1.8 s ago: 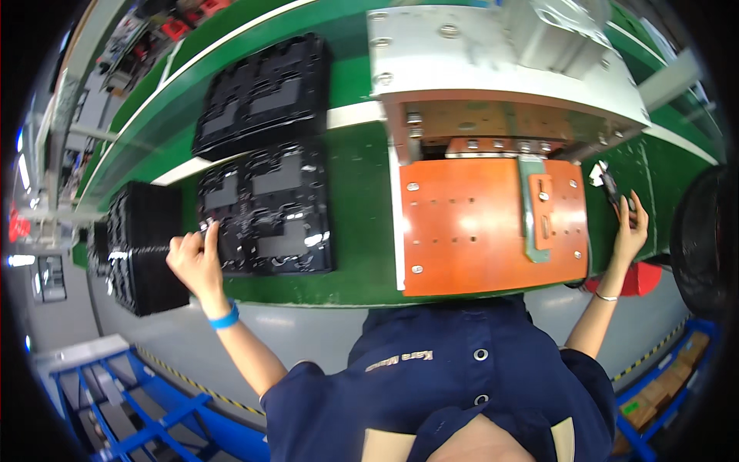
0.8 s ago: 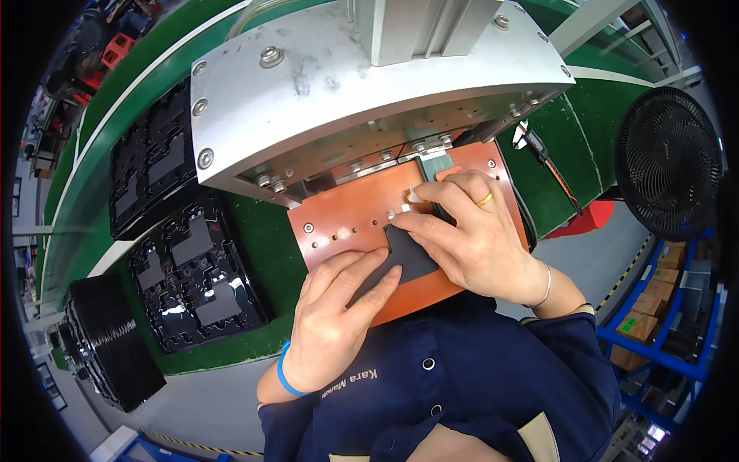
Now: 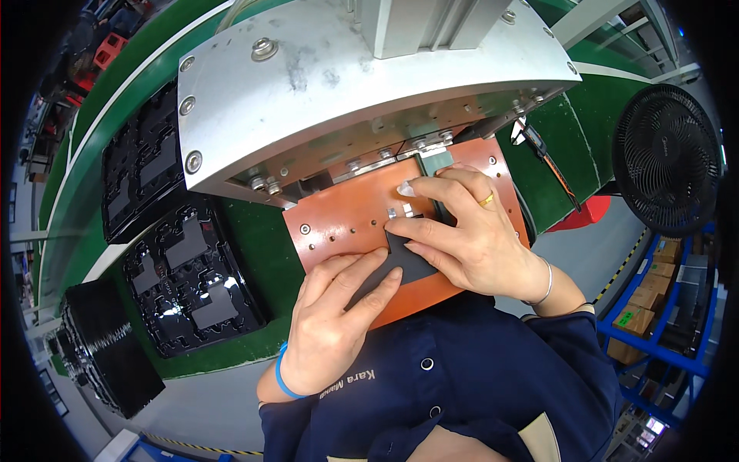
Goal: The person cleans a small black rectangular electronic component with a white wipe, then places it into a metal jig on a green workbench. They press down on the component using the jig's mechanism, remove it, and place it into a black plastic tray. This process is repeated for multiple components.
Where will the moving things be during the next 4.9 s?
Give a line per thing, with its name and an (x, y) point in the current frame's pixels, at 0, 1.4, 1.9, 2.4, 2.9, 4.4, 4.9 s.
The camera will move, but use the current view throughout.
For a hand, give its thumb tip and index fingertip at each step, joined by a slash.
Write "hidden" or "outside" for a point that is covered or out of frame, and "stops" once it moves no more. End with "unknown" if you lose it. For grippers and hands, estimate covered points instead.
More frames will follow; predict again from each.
black L-shaped battery cell: (402, 260) (394, 221) (392, 203) (392, 204) (393, 205) (392, 305) (351, 246)
left hand: (368, 303)/(393, 272) (361, 273)/(386, 241) (359, 252)/(383, 218) (358, 259)/(387, 221) (360, 257)/(388, 219) (364, 314)/(380, 250) (359, 239)/(340, 217)
right hand: (418, 246)/(396, 223) (449, 239)/(451, 224) (445, 251)/(446, 233) (471, 237)/(490, 228) (462, 242)/(476, 224) (439, 308)/(436, 299) (545, 168)/(550, 151)

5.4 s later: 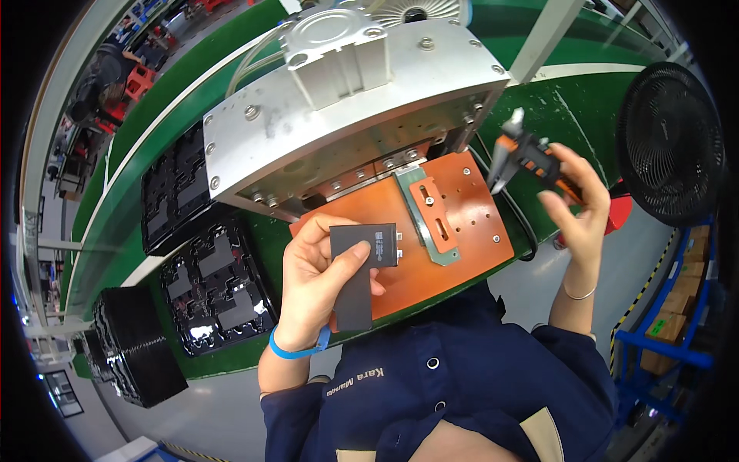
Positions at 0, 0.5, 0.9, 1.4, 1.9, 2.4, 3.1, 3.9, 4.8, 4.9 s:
black L-shaped battery cell: (357, 261) (357, 265) (355, 265) (353, 263) (352, 263) (351, 261) (193, 335) (190, 331) (147, 226) (156, 218)
digital caliper: (536, 159) (449, 200) (447, 202) (452, 212) (445, 216) (452, 219) (542, 146) (540, 149) stops
black plastic tray: (214, 289) (214, 289) (214, 289) (214, 289) (214, 289) (214, 289) (214, 289) (215, 290) (179, 180) (188, 172)
left hand: (361, 245)/(356, 232) (365, 249)/(359, 237) (363, 248)/(356, 237) (360, 246)/(353, 234) (358, 247)/(351, 235) (355, 248)/(350, 233) (213, 329)/(202, 316) (170, 331)/(172, 331) (133, 228)/(131, 231) (151, 214)/(138, 217)
right hand: (543, 197)/(556, 148) (469, 221)/(473, 174) (466, 223)/(472, 176) (468, 230)/(473, 182) (462, 234)/(467, 188) (470, 238)/(474, 188) (548, 162)/(556, 148) (550, 162)/(555, 148) (541, 163)/(546, 150) (545, 164)/(551, 152)

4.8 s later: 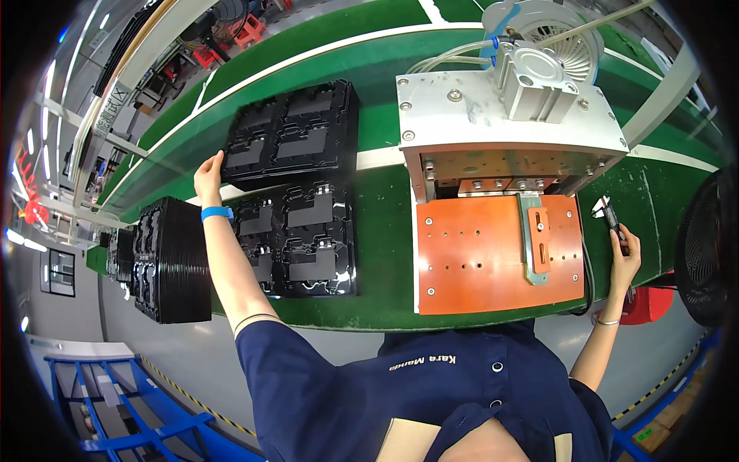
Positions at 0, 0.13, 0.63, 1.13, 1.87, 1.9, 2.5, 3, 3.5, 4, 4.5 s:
black L-shaped battery cell: (246, 154) (260, 149) stops
black L-shaped battery cell: (259, 221) (259, 221) (262, 219) (265, 218) (480, 264) (483, 265) (483, 277) (483, 275) (481, 275) (479, 274) (488, 243)
black plastic tray: (286, 127) (298, 123) (293, 127) (302, 122) stops
left hand: (222, 151)/(217, 153) (248, 146)/(231, 144) (274, 147)/(261, 138) (266, 207)/(254, 218) (481, 266)/(457, 268) (480, 268)/(459, 265) (456, 301)/(475, 282) (451, 303)/(475, 282) (448, 304)/(478, 285) (447, 303)/(478, 286) (458, 272)/(487, 250)
right hand: (614, 234)/(622, 224) (617, 236)/(625, 227) (619, 235)/(625, 227) (620, 234)/(626, 226) (556, 258)/(557, 250) (548, 261)/(549, 251) (508, 261)/(497, 243) (507, 254)/(502, 233) (513, 254)/(507, 234) (517, 256)/(513, 237) (525, 280)/(530, 253)

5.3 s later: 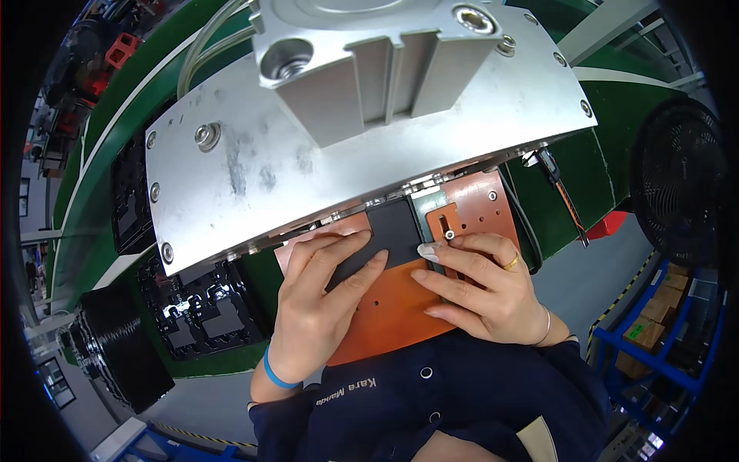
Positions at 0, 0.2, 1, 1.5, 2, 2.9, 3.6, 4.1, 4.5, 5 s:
black L-shaped battery cell: (387, 237) (384, 235) (387, 242) (434, 321) (385, 370) (372, 351) (367, 347) (366, 353) (364, 357) (344, 374)
digital caliper: (548, 166) (548, 166) (548, 166) (548, 166) (548, 166) (488, 228) (469, 243) (470, 248) (472, 254) (473, 261)
left hand: (355, 286)/(381, 253) (355, 288)/(380, 253) (358, 285)/(382, 253) (378, 321)/(395, 302) (365, 339)/(357, 292) (370, 286)/(360, 274) (369, 286)/(358, 275) (369, 287)/(358, 275) (368, 290)/(356, 278) (358, 298)/(350, 282)
right hand: (435, 310)/(424, 276) (433, 311)/(424, 273) (450, 293)/(458, 275) (430, 294)/(421, 269) (515, 231)/(519, 210) (513, 250)/(529, 207) (492, 258)/(505, 215) (491, 259)/(506, 219) unknown

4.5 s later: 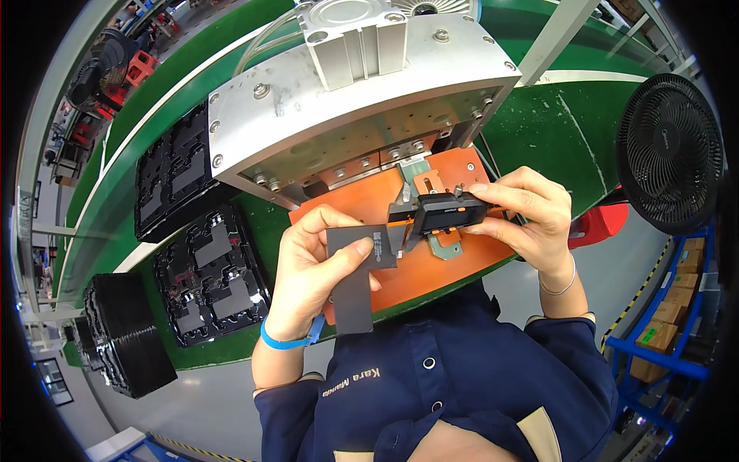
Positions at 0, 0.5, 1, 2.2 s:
black L-shaped battery cell: (354, 263) (335, 272) (164, 267) (168, 271)
black L-shaped battery cell: (215, 246) (215, 246) (215, 246) (380, 253)
digital caliper: (451, 206) (453, 213) (543, 146) (513, 151)
left hand: (365, 243)/(356, 234) (356, 248)/(350, 236) (166, 267)/(160, 257) (385, 278)/(347, 271)

